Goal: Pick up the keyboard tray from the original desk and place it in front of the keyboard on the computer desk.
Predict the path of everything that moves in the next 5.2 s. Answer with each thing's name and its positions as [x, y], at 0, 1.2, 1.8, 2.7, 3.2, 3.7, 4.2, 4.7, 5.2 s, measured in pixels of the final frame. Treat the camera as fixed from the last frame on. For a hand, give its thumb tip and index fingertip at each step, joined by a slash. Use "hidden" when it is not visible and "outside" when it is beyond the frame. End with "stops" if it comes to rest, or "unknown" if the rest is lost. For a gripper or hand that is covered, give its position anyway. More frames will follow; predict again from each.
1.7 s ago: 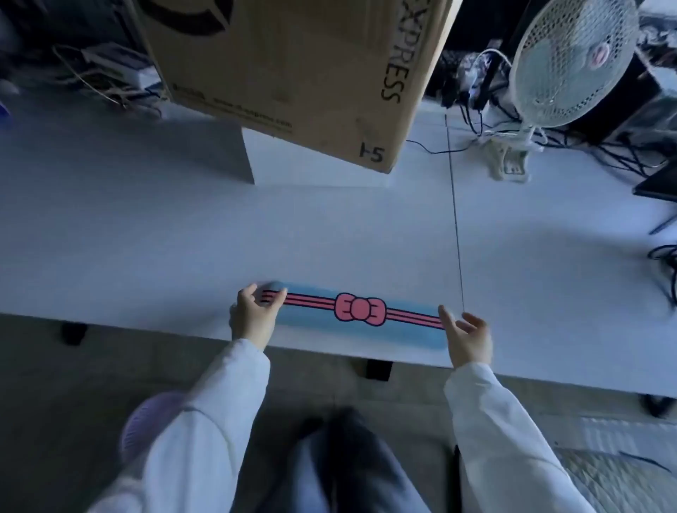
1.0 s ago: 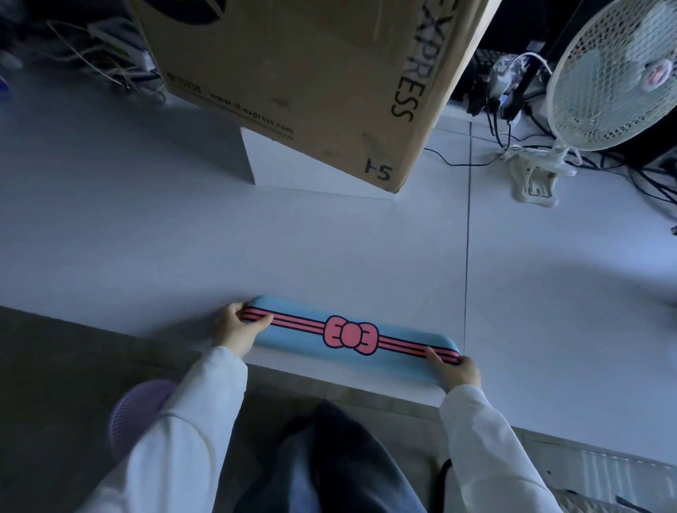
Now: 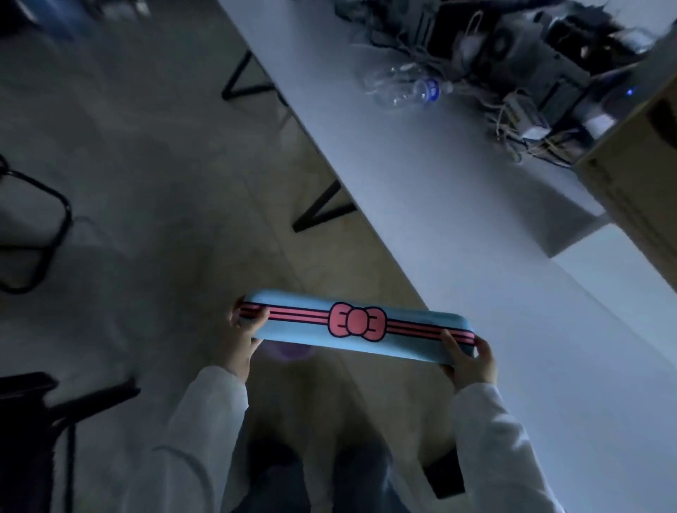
blue keyboard wrist rest with pink bow: [357, 325] [113, 164] [112, 64] outside outside outside outside outside outside
left hand: [266, 311]/[254, 294] [5, 166]/outside [30, 47]/[24, 41] outside outside outside outside outside outside
right hand: [442, 333]/[456, 334] [198, 151]/[214, 152] [183, 68]/[197, 75] outside/[215, 2] outside outside outside outside outside

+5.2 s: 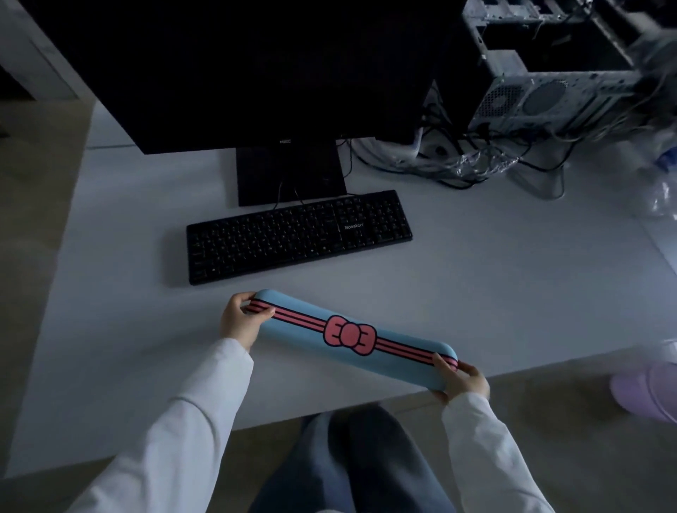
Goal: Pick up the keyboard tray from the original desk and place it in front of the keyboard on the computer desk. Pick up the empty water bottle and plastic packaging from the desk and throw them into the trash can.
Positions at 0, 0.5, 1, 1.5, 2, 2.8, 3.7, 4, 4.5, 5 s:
blue keyboard wrist rest with pink bow: [350, 338] [349, 340] [349, 336] [347, 325] [326, 317] [326, 314] [325, 315] [319, 308] stops
left hand: [275, 312]/[259, 300] [270, 301]/[244, 297] [282, 317]/[252, 311] [270, 325]/[243, 318] [244, 326]/[219, 326] [267, 305]/[254, 295] [265, 311]/[258, 295] [226, 335]/[209, 327] [446, 292]/[436, 286] [656, 302]/[636, 295]
right hand: [430, 353]/[442, 358] [451, 348]/[471, 362] [428, 352]/[437, 355] [425, 322]/[435, 314] [397, 299]/[410, 297] [374, 290]/[388, 272] [388, 289]/[389, 264] [427, 309]/[439, 280] [572, 317]/[592, 294] outside

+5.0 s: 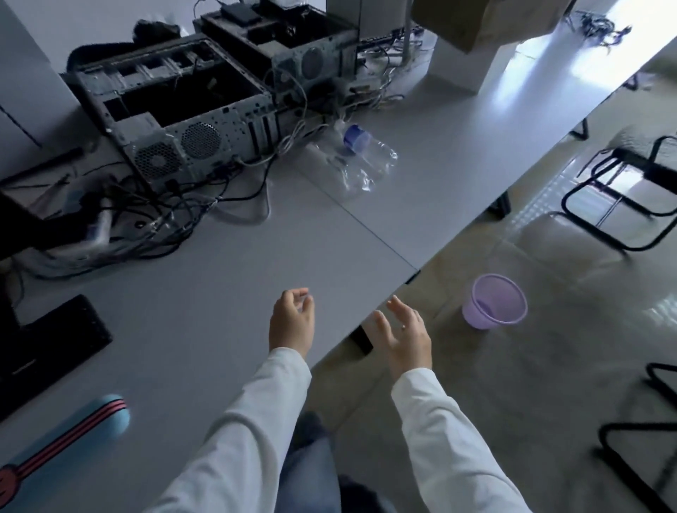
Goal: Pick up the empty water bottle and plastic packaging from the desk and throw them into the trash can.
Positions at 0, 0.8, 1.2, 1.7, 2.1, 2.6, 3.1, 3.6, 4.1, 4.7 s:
empty water bottle with blue label: [367, 148] [367, 148] [367, 148] [367, 148] [365, 145] [380, 145] [441, 157] [576, 191] [610, 256] [518, 305]
clear plastic packaging: [337, 167] [337, 167] [337, 167] [337, 167] [339, 164] [351, 168] [405, 173] [528, 193] [554, 239] [494, 300]
left hand: [305, 295]/[302, 292] [353, 186]/[346, 191] [351, 157]/[332, 166] [350, 153]/[316, 164] [349, 158]/[330, 166] [362, 159]/[345, 173] [415, 168]/[392, 171] [542, 185]/[515, 182] [567, 236]/[541, 227] [506, 297]/[485, 287]
right hand: [376, 312]/[388, 296] [410, 189]/[428, 185] [403, 155]/[420, 150] [379, 148]/[394, 145] [375, 153]/[384, 155] [392, 156]/[395, 166] [448, 168]/[451, 186] [580, 202]/[574, 218] [613, 263]/[605, 278] [530, 302]/[521, 319]

